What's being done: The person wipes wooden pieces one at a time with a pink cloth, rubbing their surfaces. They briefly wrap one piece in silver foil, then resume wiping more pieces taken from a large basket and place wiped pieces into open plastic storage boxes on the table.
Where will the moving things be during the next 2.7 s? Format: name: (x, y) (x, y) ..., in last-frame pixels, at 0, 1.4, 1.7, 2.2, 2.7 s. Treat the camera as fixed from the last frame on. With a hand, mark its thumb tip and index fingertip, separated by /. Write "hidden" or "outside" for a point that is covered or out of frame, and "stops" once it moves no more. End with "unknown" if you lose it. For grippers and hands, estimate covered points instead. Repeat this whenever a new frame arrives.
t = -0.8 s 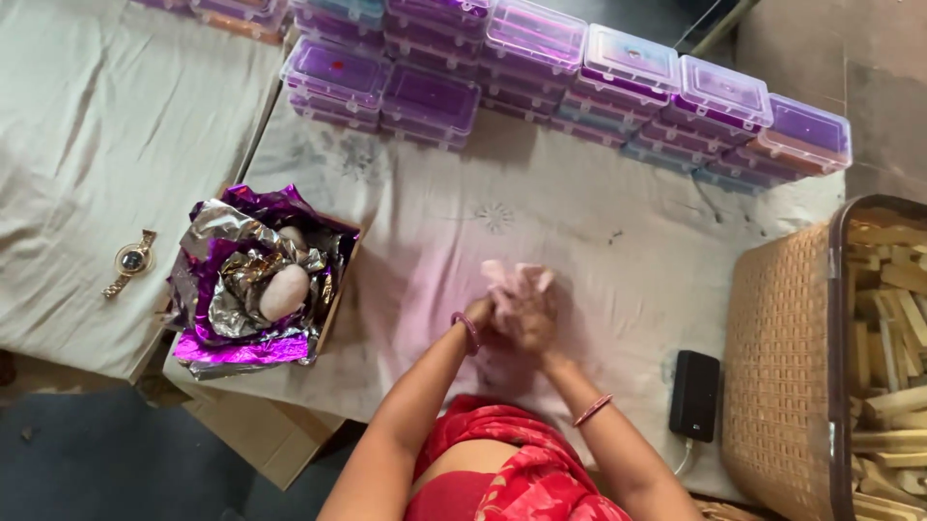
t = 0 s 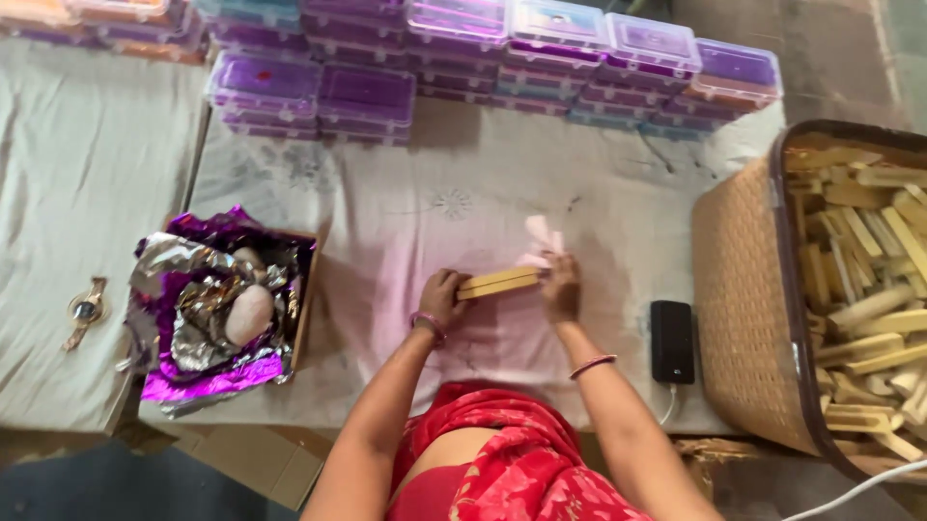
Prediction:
pink cloth: (543, 242) (479, 265) (513, 278) (479, 276) (557, 258)
bunch of yellow wooden pieces: (498, 282) (510, 282) (489, 291) (517, 284) (519, 283)
left hand: (472, 299)/(469, 276) (472, 304)/(474, 285) (472, 304)/(468, 283) (477, 297)/(472, 275) (505, 300)/(500, 265)
right hand: (542, 274)/(534, 255) (496, 288)/(496, 270) (522, 298)/(504, 283) (478, 307)/(468, 284) (566, 270)/(565, 255)

